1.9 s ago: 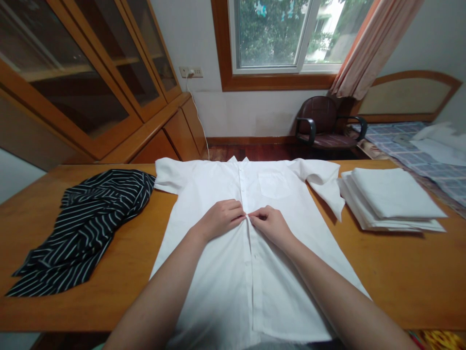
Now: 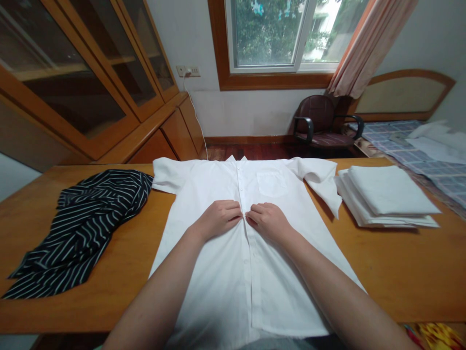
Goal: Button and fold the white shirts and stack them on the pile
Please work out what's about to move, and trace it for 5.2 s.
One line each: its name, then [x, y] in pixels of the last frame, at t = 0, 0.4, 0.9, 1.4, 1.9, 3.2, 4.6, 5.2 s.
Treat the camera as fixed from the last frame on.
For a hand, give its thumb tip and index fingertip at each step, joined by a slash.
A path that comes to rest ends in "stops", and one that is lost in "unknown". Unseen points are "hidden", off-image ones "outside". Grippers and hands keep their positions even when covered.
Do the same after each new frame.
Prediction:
left hand: [241, 216]/[240, 221] [241, 216]/[240, 220] [240, 216]/[240, 220] [242, 215]/[243, 218] [239, 214]/[238, 220] [239, 216]/[243, 216] [237, 208]/[241, 195] [234, 201]/[239, 189]
right hand: [247, 216]/[251, 221] [248, 215]/[250, 220] [248, 216]/[252, 221] [248, 215]/[252, 221] [249, 215]/[251, 221] [249, 215]/[249, 218] [254, 234]/[245, 217] [261, 214]/[256, 199]

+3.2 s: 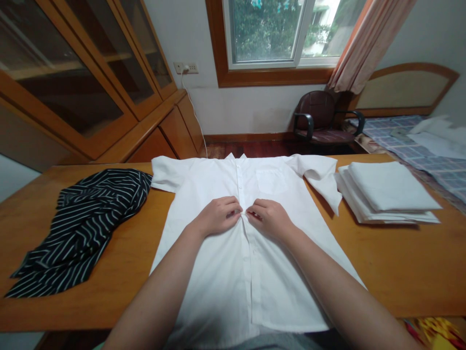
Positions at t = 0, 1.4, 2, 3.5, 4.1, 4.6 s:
left hand: [238, 214]/[242, 214] [237, 206]/[241, 193] [234, 199]/[238, 187] [219, 211]/[224, 201] stops
right hand: [249, 213]/[249, 215] [253, 232]/[245, 215] [261, 211]/[255, 197] [258, 241]/[254, 238] [269, 270]/[266, 273] [250, 273]/[244, 277]

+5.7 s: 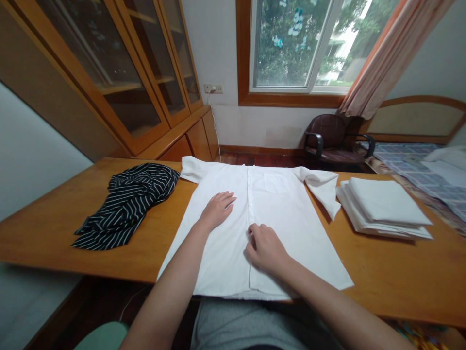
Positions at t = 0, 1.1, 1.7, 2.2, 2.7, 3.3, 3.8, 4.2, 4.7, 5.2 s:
left hand: [232, 205]/[237, 200] [231, 205]/[236, 199] [231, 205]/[237, 199] [231, 205]/[236, 199] [232, 205]/[237, 201] [246, 222]/[249, 225] [247, 240]/[247, 238] [250, 238]/[249, 238] [252, 230]/[250, 231] [249, 229]/[249, 232]
right hand: [253, 243]/[250, 236] [260, 238]/[257, 238] [258, 240]/[256, 240] [257, 238]/[257, 240] [258, 238]/[257, 240] [261, 241]/[258, 233] [259, 239]/[257, 242] [258, 237]/[257, 241] [257, 231]/[256, 234] [258, 226]/[256, 230]

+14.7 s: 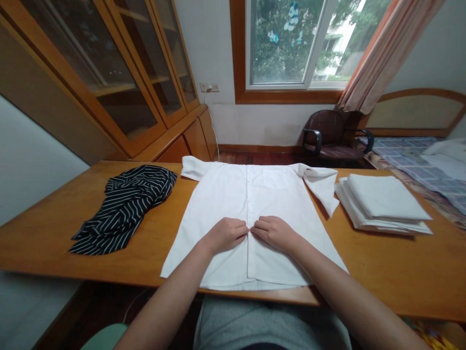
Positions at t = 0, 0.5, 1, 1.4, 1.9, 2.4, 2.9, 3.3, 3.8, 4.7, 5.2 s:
white short-sleeved button-up shirt: [250, 208] [250, 207] [250, 208] [250, 208] [251, 208] [251, 209] [250, 211] [247, 214] [248, 225] [249, 230] [247, 232]
left hand: [245, 233]/[244, 237] [246, 232]/[242, 238] [245, 233]/[241, 238] [246, 237]/[249, 238] [241, 224]/[248, 220] [234, 222]/[236, 206] [224, 224]/[224, 207] [220, 229]/[221, 211] [218, 247]/[219, 226] [233, 202]/[231, 191] [229, 209]/[227, 197]
right hand: [254, 232]/[256, 234] [254, 233]/[254, 235] [255, 233]/[255, 234] [260, 228]/[260, 229] [262, 240]/[255, 221] [290, 225]/[286, 211] [290, 220]/[290, 213] [266, 201]/[268, 190] unknown

